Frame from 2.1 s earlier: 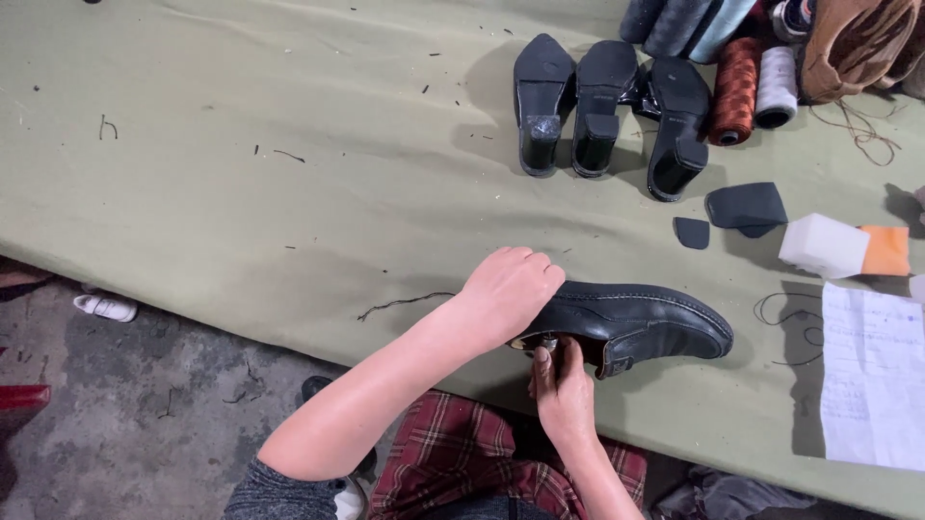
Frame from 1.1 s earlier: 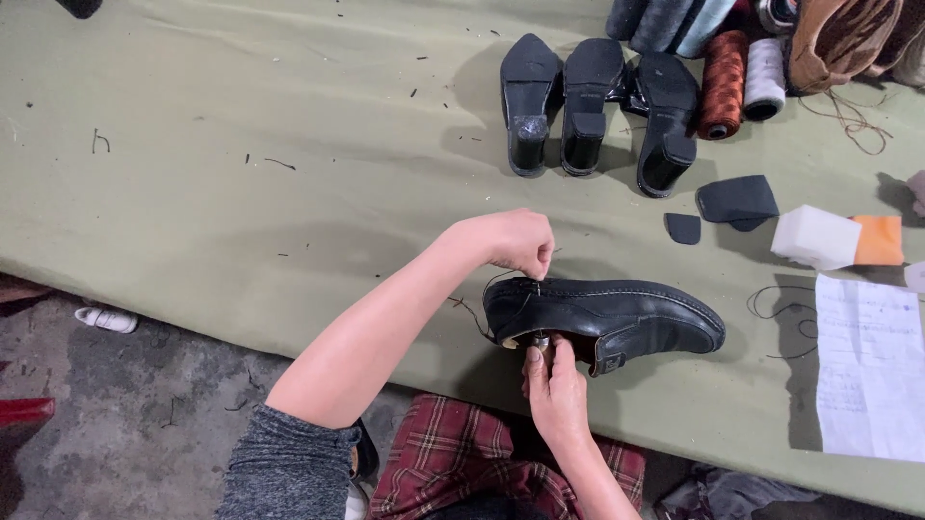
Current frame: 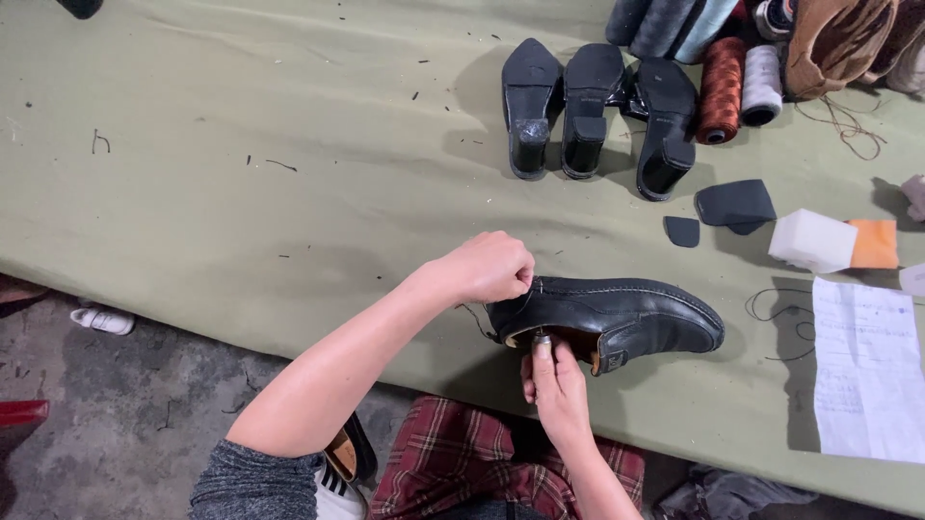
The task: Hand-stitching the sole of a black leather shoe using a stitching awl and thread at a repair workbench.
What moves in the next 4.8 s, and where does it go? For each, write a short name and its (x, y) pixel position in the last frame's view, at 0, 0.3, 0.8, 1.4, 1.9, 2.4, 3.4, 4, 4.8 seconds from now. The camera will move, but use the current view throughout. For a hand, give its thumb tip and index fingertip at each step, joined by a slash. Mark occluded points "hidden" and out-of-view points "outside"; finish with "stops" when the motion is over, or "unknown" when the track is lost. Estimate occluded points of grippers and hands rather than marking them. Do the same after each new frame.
black stitching thread: (471, 311) (472, 312) (474, 315) (478, 317) (463, 303) (473, 312) (409, 303) stops
left hand: (509, 277)/(510, 296) (510, 279)/(512, 295) (519, 279)/(519, 294) (524, 265)/(538, 272) (532, 272)/(529, 281) (510, 281)/(513, 297) (533, 300)/(530, 284) (522, 297)/(531, 281) (529, 293)/(528, 275)
right hand: (542, 344)/(533, 362) (547, 349)/(545, 342) (540, 351)/(557, 344) (541, 354)/(560, 341) (541, 355)/(557, 346) (538, 351)/(556, 339) (538, 347)/(556, 338) (542, 350)/(554, 335) (534, 343)/(549, 342)

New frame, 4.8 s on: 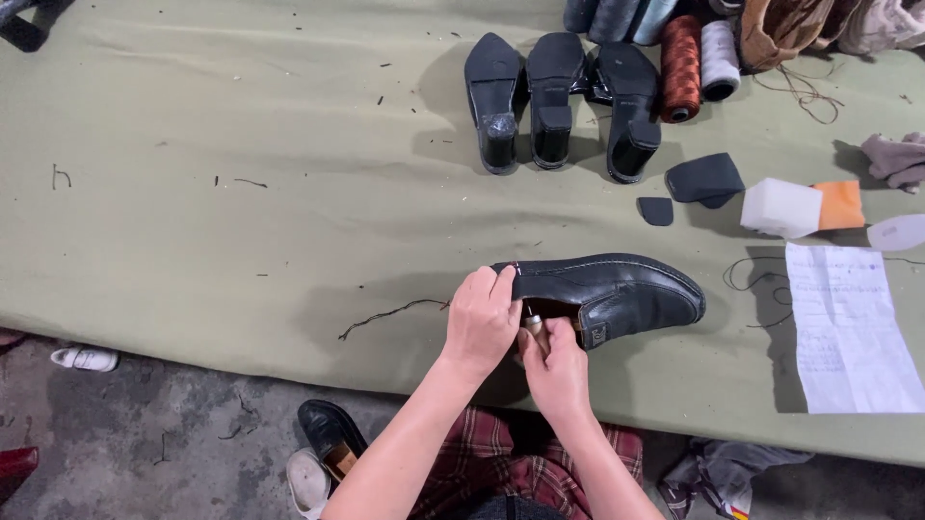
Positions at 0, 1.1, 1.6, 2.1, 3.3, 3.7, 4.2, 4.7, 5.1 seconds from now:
left hand: (508, 287)/(506, 270) (497, 296)/(508, 275) (496, 297)/(509, 275) (497, 294)/(508, 275) (496, 289)/(507, 279) (495, 302)/(504, 284) (495, 302)/(501, 280) (493, 291)/(502, 282) (496, 274)/(494, 280)
right hand: (519, 337)/(534, 334) (537, 334)/(537, 354) (531, 342)/(531, 351) (532, 342)/(535, 352) (541, 353)/(553, 339) (532, 350)/(536, 353) (532, 348)/(534, 359) (542, 337)/(543, 365) (535, 334)/(548, 325)

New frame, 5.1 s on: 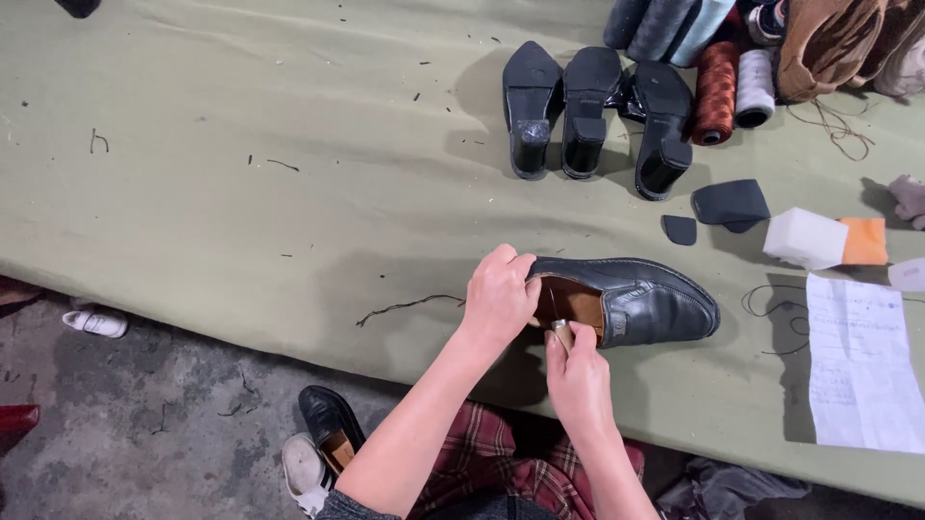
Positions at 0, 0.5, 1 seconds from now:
left hand: (519, 277)/(518, 282) (522, 267)/(529, 261) (521, 265)/(532, 255)

